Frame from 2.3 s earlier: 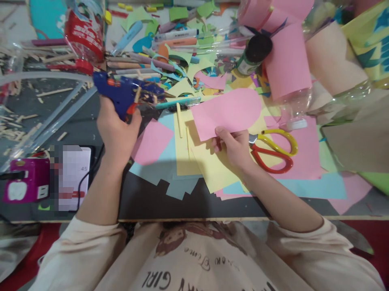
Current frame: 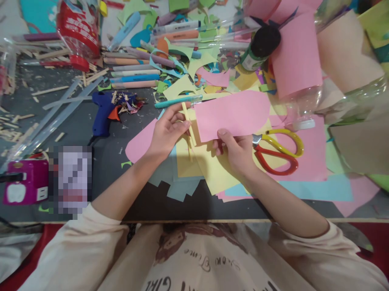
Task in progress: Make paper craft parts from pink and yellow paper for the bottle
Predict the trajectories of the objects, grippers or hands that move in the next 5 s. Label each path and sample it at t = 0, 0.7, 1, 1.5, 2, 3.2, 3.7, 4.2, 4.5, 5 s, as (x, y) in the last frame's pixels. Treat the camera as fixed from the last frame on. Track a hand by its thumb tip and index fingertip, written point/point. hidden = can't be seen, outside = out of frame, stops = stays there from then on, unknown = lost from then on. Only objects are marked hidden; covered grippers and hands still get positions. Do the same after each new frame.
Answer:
rounded pink paper cutout: (233, 115) (229, 118) (228, 118) (227, 120) (228, 119) (216, 118) (205, 148) (202, 143) (198, 147) (194, 156)
thin rolled yellow paper stick: (189, 124) (192, 125) (192, 125) (191, 126) (192, 125) (182, 125) (190, 127) (209, 119) (208, 127) (203, 136)
left hand: (191, 122)/(190, 106) (193, 126)/(194, 108) (194, 126)/(195, 109) (194, 126)/(195, 110) (193, 125)/(193, 111) (187, 123)/(184, 121) (196, 135)/(187, 135) (197, 133)/(191, 116) (193, 135)/(192, 119) (203, 139)/(199, 139)
right hand: (217, 128)/(218, 146) (212, 129)/(215, 147) (211, 130)/(213, 148) (211, 131)/(213, 149) (213, 131)/(213, 150) (230, 125)/(227, 138) (238, 123)/(216, 135) (210, 136)/(215, 134) (216, 133)/(217, 132) (205, 138)/(208, 138)

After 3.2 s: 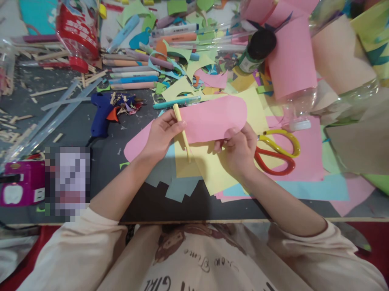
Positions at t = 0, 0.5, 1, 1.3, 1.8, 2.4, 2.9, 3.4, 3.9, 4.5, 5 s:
rounded pink paper cutout: (213, 119) (203, 149) (200, 144) (196, 147) (193, 157) (195, 156) (198, 157) stops
thin rolled yellow paper stick: (181, 125) (188, 128) (207, 120) (205, 127) (201, 137) stops
left hand: (185, 123)/(183, 121) (194, 135)/(185, 136) (195, 133)/(189, 116) (191, 136)/(190, 120) (201, 140)/(197, 140) (200, 138)/(198, 137) stops
right hand: (227, 126)/(224, 139) (235, 123)/(214, 135) (208, 137)/(213, 134) (213, 133)/(215, 132) (203, 139)/(206, 139) (204, 139)/(205, 138) (204, 138)/(205, 136) (205, 138)/(207, 139) (204, 140)/(203, 133) stops

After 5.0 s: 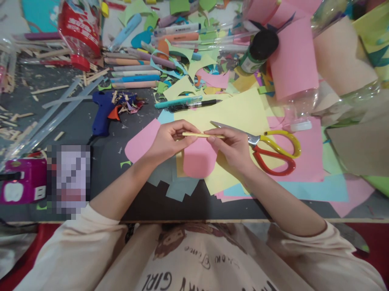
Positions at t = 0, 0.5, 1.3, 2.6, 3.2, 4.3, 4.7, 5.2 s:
left hand: (200, 138)/(198, 136) (201, 138)/(193, 135) (199, 138)/(185, 132) (196, 141)/(205, 140) (204, 141)/(190, 139) (198, 136)/(194, 129) (197, 135)/(195, 134) (197, 136)/(198, 134)
right hand: (206, 138)/(205, 136) (207, 138)/(207, 135) (210, 136)/(210, 132) (206, 140)/(207, 138) (206, 138)/(207, 137) (212, 135)/(214, 132) stops

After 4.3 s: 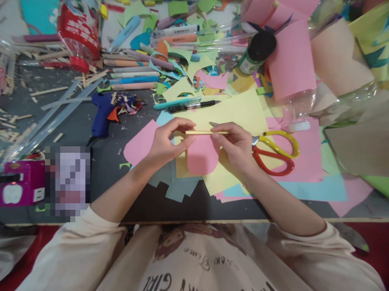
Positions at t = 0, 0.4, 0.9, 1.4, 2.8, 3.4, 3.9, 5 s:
rounded pink paper cutout: (203, 154) (203, 155) (203, 156) (203, 158) (203, 155) (201, 155) (208, 143) (202, 171)
rounded pink paper cutout: (141, 143) (141, 143) (141, 143) (141, 143) (141, 143) (141, 143) (141, 143) (151, 145)
thin rolled yellow paper stick: (207, 133) (206, 133) (206, 134) (204, 136) (205, 132) (206, 132) (218, 122) (198, 149)
left hand: (197, 137)/(193, 130) (196, 136)/(194, 135) (196, 137)/(197, 135) (198, 139)/(204, 135) (198, 134)/(183, 134) (195, 128)/(189, 134) (171, 114)/(172, 131) (155, 139)/(167, 129)
right hand: (211, 136)/(213, 133) (210, 135)/(212, 132) (209, 136)/(212, 133) (207, 137)/(209, 135) (212, 132)/(216, 132) (210, 134)/(213, 134) (227, 125)/(228, 126) (207, 147)/(196, 149)

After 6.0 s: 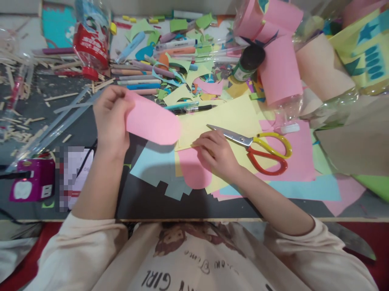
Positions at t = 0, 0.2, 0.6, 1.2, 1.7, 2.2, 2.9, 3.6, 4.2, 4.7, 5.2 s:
blue hot glue gun: (113, 110) (113, 110) (113, 110) (112, 108) (120, 95) (157, 117) (159, 122) (159, 121) (154, 119) (146, 113) (141, 108)
rounded pink paper cutout: (152, 120) (188, 110) (217, 131) (243, 107) (238, 111) (238, 112) (233, 114) (233, 115) (230, 117) (228, 119) (225, 121)
left hand: (139, 101)/(130, 101) (174, 114)/(160, 108) (203, 139)/(195, 138) (127, 120)/(107, 117) (133, 116)/(117, 106) (165, 132)/(155, 121) (161, 135)/(156, 131) (160, 134)/(154, 131) (157, 132)/(152, 129) (151, 127)/(144, 117) (149, 122)/(138, 110)
right hand: (201, 144)/(191, 149) (193, 152)/(188, 146) (202, 142)/(195, 142) (232, 108)/(225, 123) (213, 121)/(211, 134) (210, 122)/(208, 138) (209, 126)/(208, 140) (207, 126)/(206, 141) (205, 129)/(206, 147) (204, 134)/(206, 151) (203, 137)/(205, 152)

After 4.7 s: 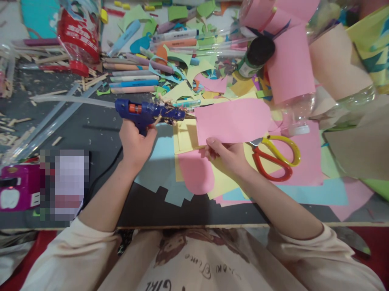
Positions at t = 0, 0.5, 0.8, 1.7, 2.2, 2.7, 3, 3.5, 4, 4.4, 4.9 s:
blue hot glue gun: (143, 113) (138, 108) (110, 97) (99, 114) stops
rounded pink paper cutout: (233, 121) (230, 123) (235, 121) (241, 116) (240, 118) (238, 119) (235, 120) (232, 122) (232, 123) (230, 125) (228, 126)
thin rolled yellow paper stick: (178, 137) (178, 137) (178, 137) (177, 131) (187, 121) (191, 126) (192, 128) stops
left hand: (149, 127)/(141, 117) (146, 123)/(134, 110) (138, 111)/(108, 96) (178, 136)/(171, 137) (192, 118)/(183, 125) (201, 128)/(190, 122) (204, 132)/(188, 124) (206, 135)/(188, 126) (205, 133)/(187, 125) (203, 133)/(188, 123) (203, 134)/(195, 109)
right hand: (207, 137)/(208, 155) (206, 141)/(208, 157) (211, 138)/(215, 151) (230, 119)/(223, 134) (217, 128)/(221, 133) (214, 128)/(218, 139) (210, 129)/(213, 143) (209, 132)/(211, 147) (208, 132)/(210, 148) (208, 134)/(209, 149) (208, 136)/(207, 151)

